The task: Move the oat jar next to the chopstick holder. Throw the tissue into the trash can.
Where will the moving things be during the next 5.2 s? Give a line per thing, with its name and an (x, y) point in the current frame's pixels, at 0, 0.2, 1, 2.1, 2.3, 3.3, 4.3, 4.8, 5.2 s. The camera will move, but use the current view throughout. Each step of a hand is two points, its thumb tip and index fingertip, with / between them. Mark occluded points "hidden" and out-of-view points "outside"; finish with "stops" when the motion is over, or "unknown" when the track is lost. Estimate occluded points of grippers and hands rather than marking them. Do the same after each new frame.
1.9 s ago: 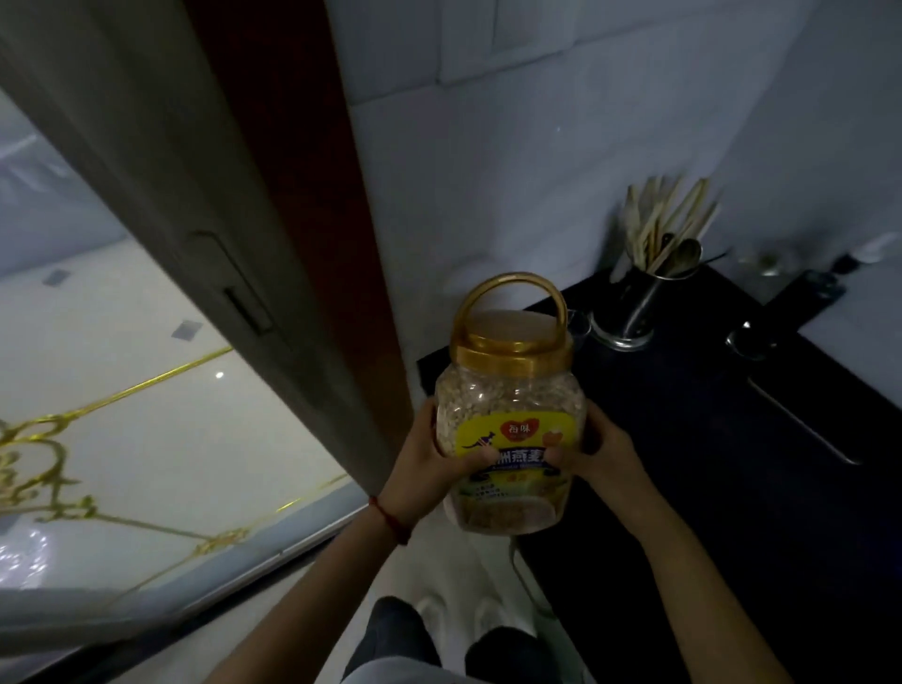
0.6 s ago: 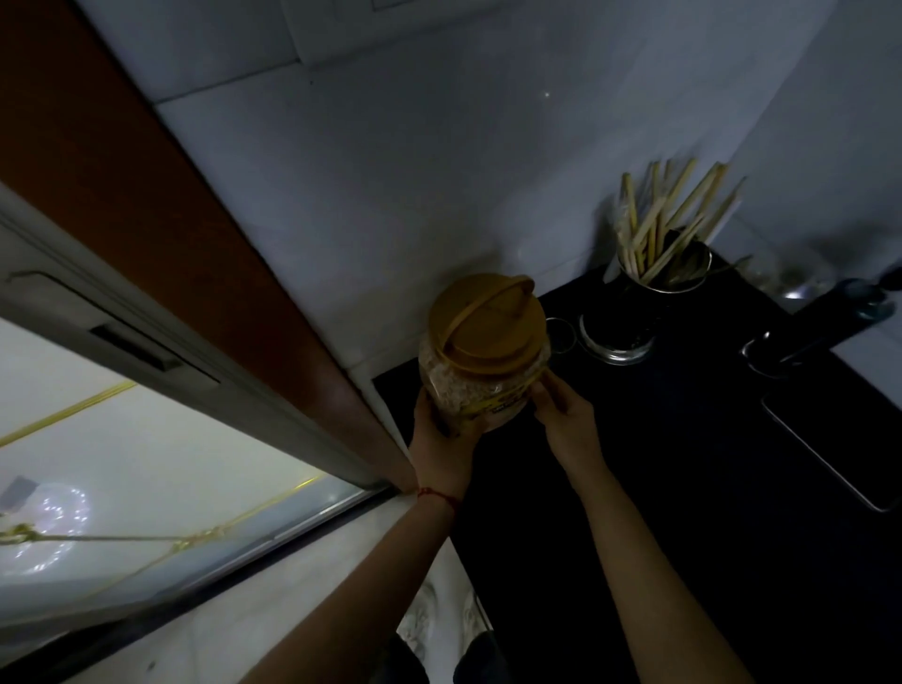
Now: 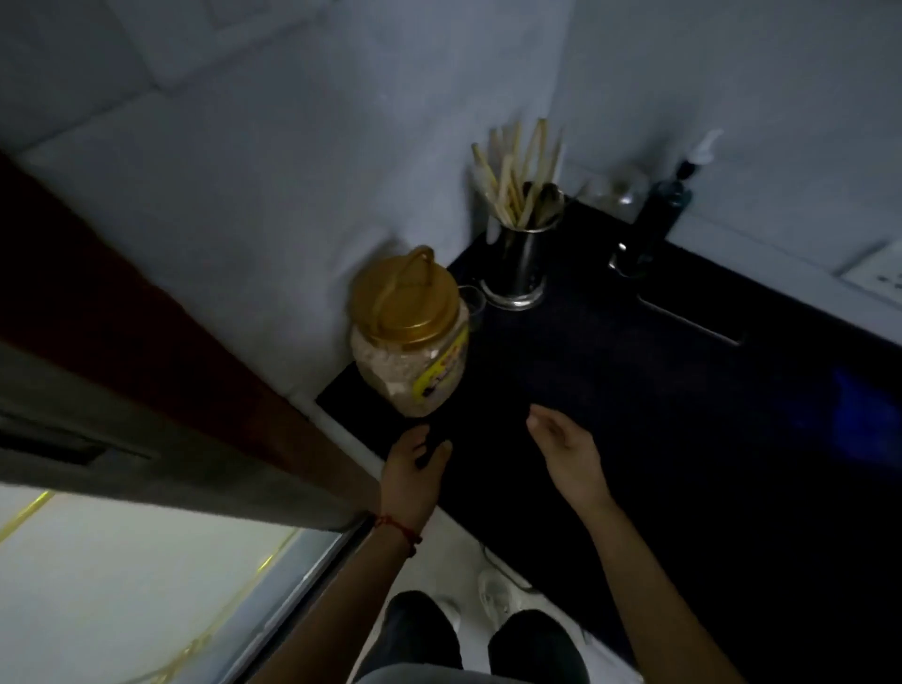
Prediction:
left hand: (448, 439)/(428, 425) (484, 496)/(484, 485) outside unknown
right hand: (529, 416)/(526, 403) (607, 516)/(602, 500) outside unknown

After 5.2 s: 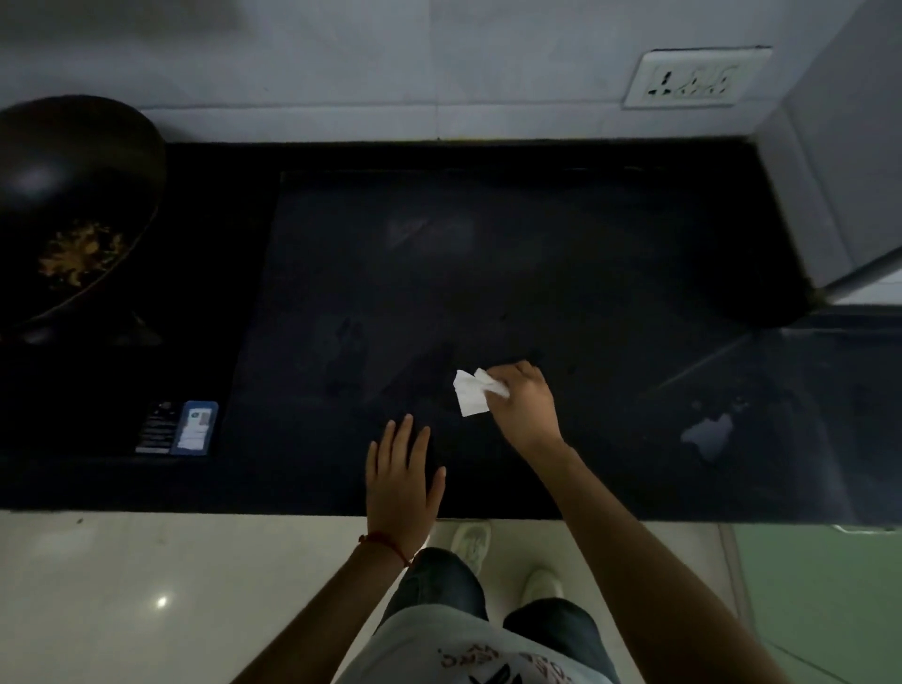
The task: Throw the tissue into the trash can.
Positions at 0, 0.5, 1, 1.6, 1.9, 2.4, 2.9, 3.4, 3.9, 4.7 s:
crumpled white tissue: (478, 391) (704, 563) outside outside outside outside hidden hidden outside outside
left hand: (440, 467)/(425, 438) (597, 507)/(581, 480) outside outside outside outside outside outside outside outside
right hand: (494, 386)/(489, 367) (718, 585)/(726, 570) outside outside outside outside unknown

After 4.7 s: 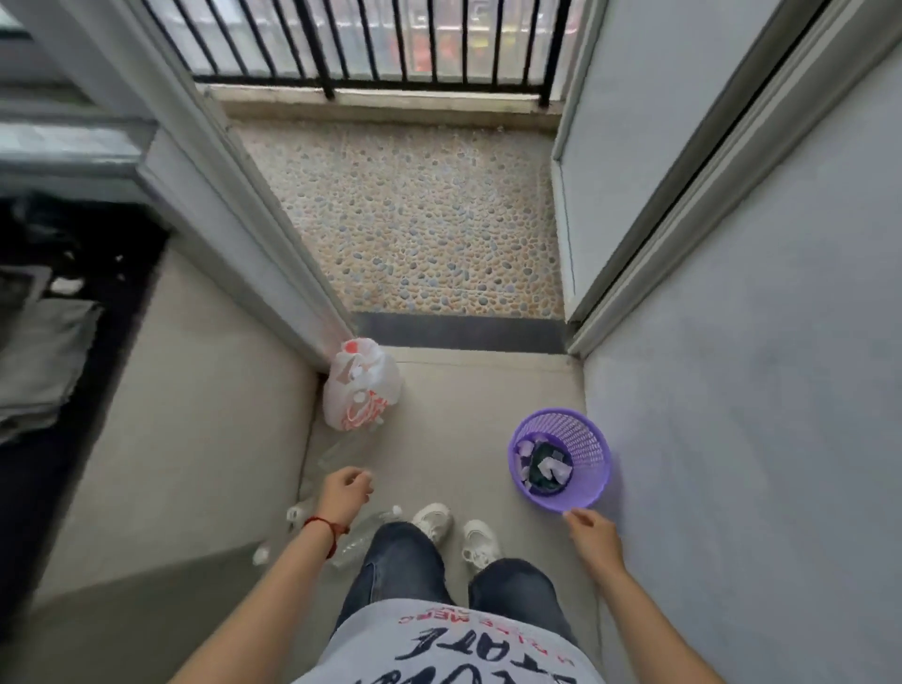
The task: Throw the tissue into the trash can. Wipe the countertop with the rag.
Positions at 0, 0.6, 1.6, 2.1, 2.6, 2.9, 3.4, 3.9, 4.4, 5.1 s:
left hand: (368, 473)/(376, 474) outside outside outside outside outside unknown
right hand: (562, 518)/(558, 519) (393, 580)/(392, 586) outside outside outside outside unknown

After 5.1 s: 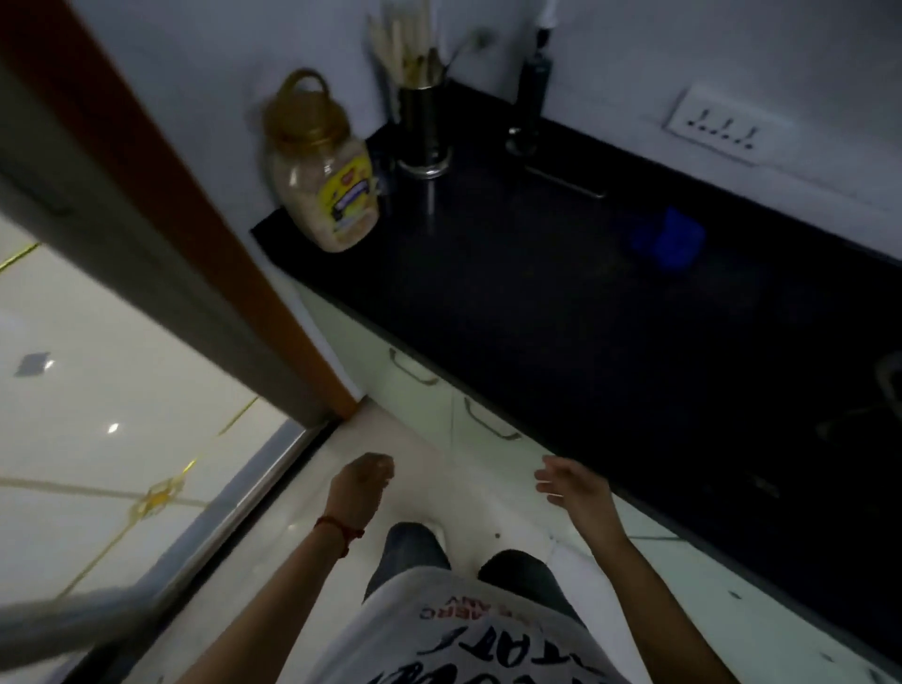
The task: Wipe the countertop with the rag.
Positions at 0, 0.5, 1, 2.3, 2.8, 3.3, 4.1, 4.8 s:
blue rag: (671, 240) (671, 240) (666, 235) (662, 595) outside outside outside hidden
left hand: (384, 467)/(391, 465) (523, 342)/(516, 328) (527, 337)/(517, 330) (535, 404)/(546, 387) outside outside outside outside
right hand: (548, 468)/(539, 462) (648, 368)/(645, 357) (680, 239)/(707, 233) (668, 604)/(720, 616) outside outside outside unknown

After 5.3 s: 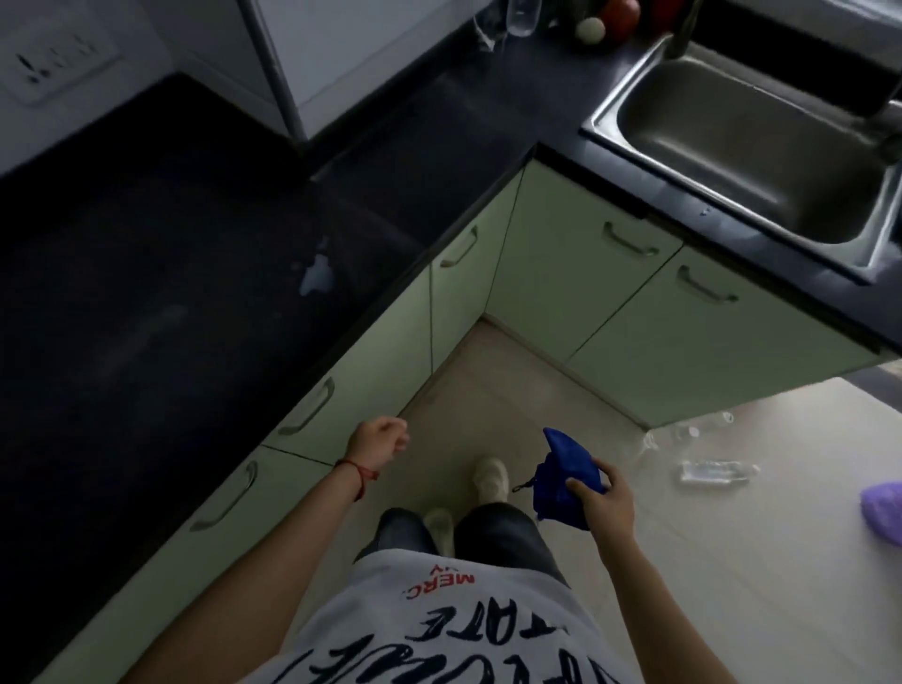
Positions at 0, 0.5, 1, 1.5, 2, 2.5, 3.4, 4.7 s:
blue rag: (567, 481) (486, 260) (374, 237) (355, 279) (306, 245) (278, 285) (258, 294) (284, 304)
left hand: (401, 423)/(408, 427) (365, 377)/(372, 370) (274, 364)/(247, 374) (257, 374)/(224, 381) (258, 378)/(221, 383) (214, 402)/(184, 408) (202, 416)/(169, 417) (202, 415)/(174, 419)
right hand: (567, 477)/(587, 456) (490, 259)/(491, 233) (387, 233)/(380, 205) (350, 266)/(345, 265) (304, 248)/(296, 229) (278, 279)/(263, 269) (257, 296)/(247, 276) (287, 298)/(271, 286)

